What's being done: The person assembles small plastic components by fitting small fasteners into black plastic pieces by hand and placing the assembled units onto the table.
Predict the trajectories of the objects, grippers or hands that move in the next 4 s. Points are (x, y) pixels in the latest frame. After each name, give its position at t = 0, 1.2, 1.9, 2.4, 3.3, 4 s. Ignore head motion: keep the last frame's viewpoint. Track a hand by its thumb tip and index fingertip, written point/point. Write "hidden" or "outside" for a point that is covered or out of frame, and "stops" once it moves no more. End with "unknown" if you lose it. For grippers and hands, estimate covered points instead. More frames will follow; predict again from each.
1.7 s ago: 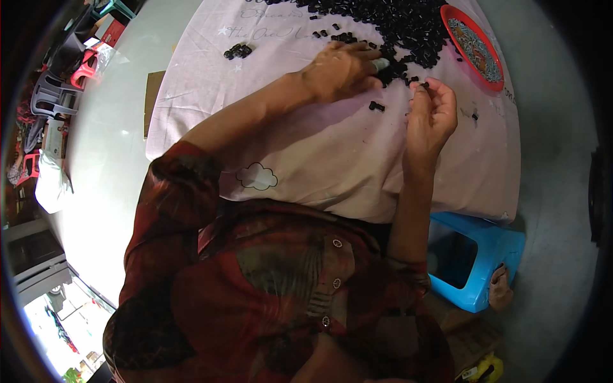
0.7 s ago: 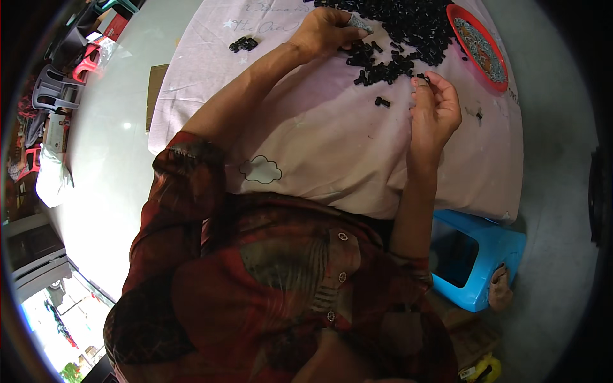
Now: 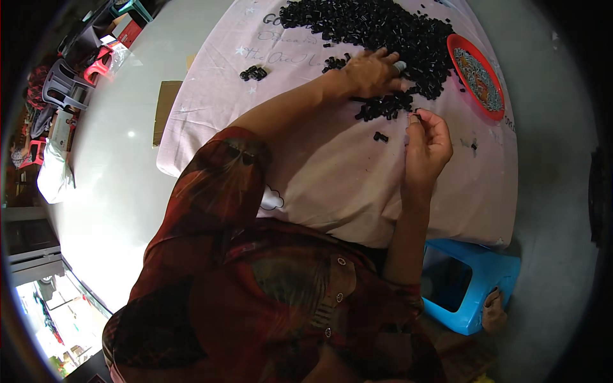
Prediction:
small black plastic piece: (416, 112) (387, 105) (390, 106) (382, 113) (372, 116) hidden
small black plastic piece: hidden (368, 87) (378, 99) (375, 109) (367, 114) hidden
left hand: (407, 87)/(400, 68) (364, 80)/(368, 91) (369, 97)/(369, 101) (368, 109)/(369, 105) (365, 102)/(359, 107) (371, 124)/(371, 133)
right hand: (416, 116)/(418, 112) (385, 109)/(390, 102) (389, 113)/(393, 103) (385, 119)/(387, 110) (365, 120)/(372, 109) (363, 129)/(365, 117)

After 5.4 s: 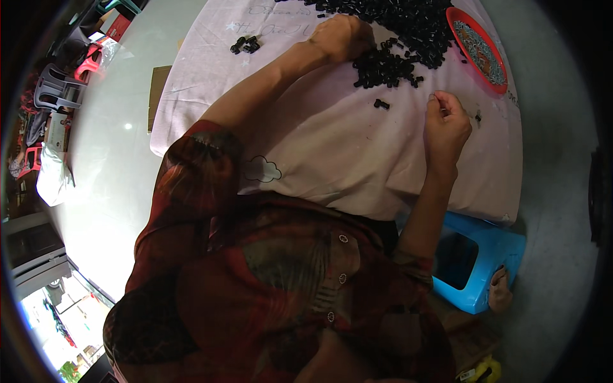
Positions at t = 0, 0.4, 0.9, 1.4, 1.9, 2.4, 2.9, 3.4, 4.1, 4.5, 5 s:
small black plastic piece: hidden (363, 40) (374, 69) (370, 83) (369, 85) (368, 87) (367, 89) (364, 89) (400, 82) (399, 80) (403, 76)
left hand: (367, 44)/(366, 39) (361, 32)/(363, 35) (364, 66)/(373, 59) (364, 83)/(369, 72) (364, 85)/(365, 75) (362, 86)/(372, 72) (361, 90)/(370, 76) (357, 89)/(356, 76) (381, 53)/(382, 43) (377, 46)/(375, 37) (375, 40)/(369, 44)
right hand: (436, 98)/(438, 93) (427, 89)/(426, 82) (389, 77)/(386, 66) (381, 85)/(378, 78) (379, 88)/(375, 80) (376, 92)/(376, 80) (375, 94)/(375, 80) (369, 94)/(366, 82) (398, 86)/(401, 79) (398, 85)/(402, 78) (400, 81)/(407, 76)

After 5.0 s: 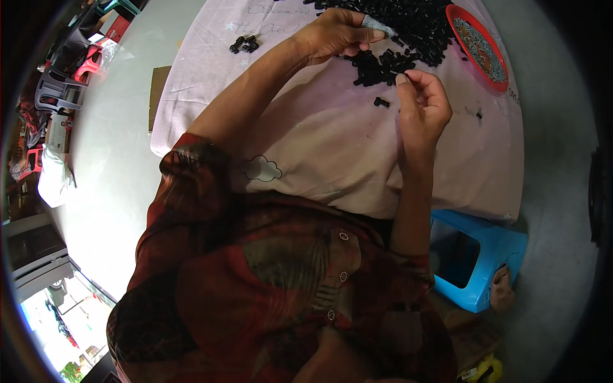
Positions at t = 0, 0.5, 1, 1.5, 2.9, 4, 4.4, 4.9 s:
small black plastic piece: (403, 74) (408, 71) (398, 71) (387, 75) hidden hidden hidden hidden
left hand: (375, 37)/(369, 42) (383, 63)/(389, 67) (382, 65)/(384, 67) (381, 67)/(382, 66) (380, 80)/(380, 93) (379, 34)/(379, 27) (366, 32)/(365, 27) (360, 52)/(366, 54)
right hand: (401, 79)/(408, 73) (407, 76)/(414, 70) (400, 76)/(405, 68) (383, 80)/(390, 68) (370, 95)/(377, 74) (447, 100)/(448, 93) (438, 93)/(437, 84) (379, 66)/(376, 57)

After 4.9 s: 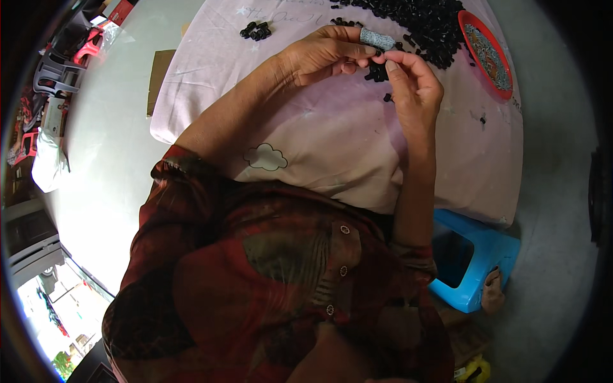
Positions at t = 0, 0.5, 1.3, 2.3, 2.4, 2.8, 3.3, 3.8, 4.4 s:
small black plastic piece: (377, 53) (385, 56) (383, 67) (441, 74) (437, 71) (428, 67) (408, 66) (398, 68) (389, 72)
small black plastic piece: hidden hidden hidden hidden hidden hidden (400, 64) (394, 63) (383, 69)
left hand: (374, 47)/(379, 49) (377, 54)/(380, 58) (380, 67)/(381, 61) (394, 41)/(392, 36) (400, 43)/(398, 38) (399, 55)/(401, 47) (395, 68)/(400, 59) (391, 71)/(394, 55) (389, 61)/(381, 69)
right hand: (392, 62)/(389, 54) (394, 66)/(395, 58) (385, 70)/(388, 60) (438, 73)/(441, 68) (436, 72)/(440, 68) (429, 71)/(432, 62) (412, 71)/(411, 62) (398, 74)/(399, 59) (387, 75)/(390, 66)

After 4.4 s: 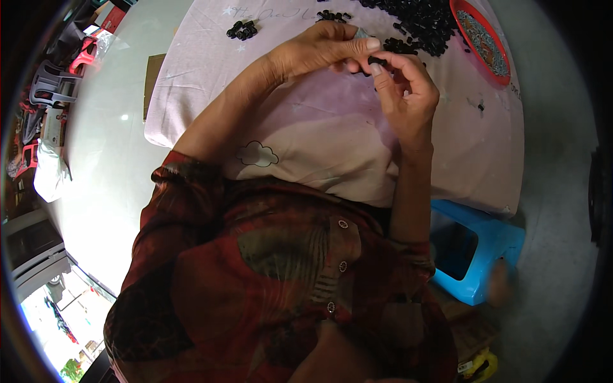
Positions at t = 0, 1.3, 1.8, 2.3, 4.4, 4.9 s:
left hand: (378, 50)/(370, 59) (370, 74)/(367, 94) (363, 74)/(366, 90) (286, 30)/(289, 22) (374, 63)/(376, 62) (375, 67)/(374, 64)
right hand: (377, 65)/(379, 56) (357, 85)/(362, 71) (353, 88)/(359, 70) (431, 76)/(437, 68) (387, 68)/(390, 65) (384, 68)/(388, 66)

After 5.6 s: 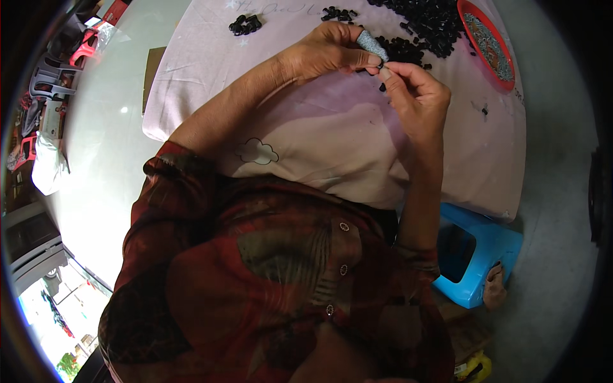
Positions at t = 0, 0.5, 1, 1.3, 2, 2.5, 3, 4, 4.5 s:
small black plastic piece: (381, 64) (432, 75) (429, 66) (427, 65) (427, 64) (423, 61) (427, 64) (419, 62) (400, 60)
left hand: (380, 61)/(380, 60) (400, 40)/(392, 32) (391, 42)/(391, 31) (392, 45)/(390, 35) (388, 37)/(384, 30) (388, 20)/(392, 27) (371, 26)/(373, 27) (385, 35)/(393, 43) (387, 41)/(391, 48)
right hand: (386, 72)/(386, 64) (433, 73)/(435, 75) (427, 68)/(429, 65) (425, 69)/(426, 65) (427, 68)/(427, 64) (421, 69)/(424, 60) (428, 69)/(432, 59) (420, 71)/(425, 60) (400, 67)/(405, 60)

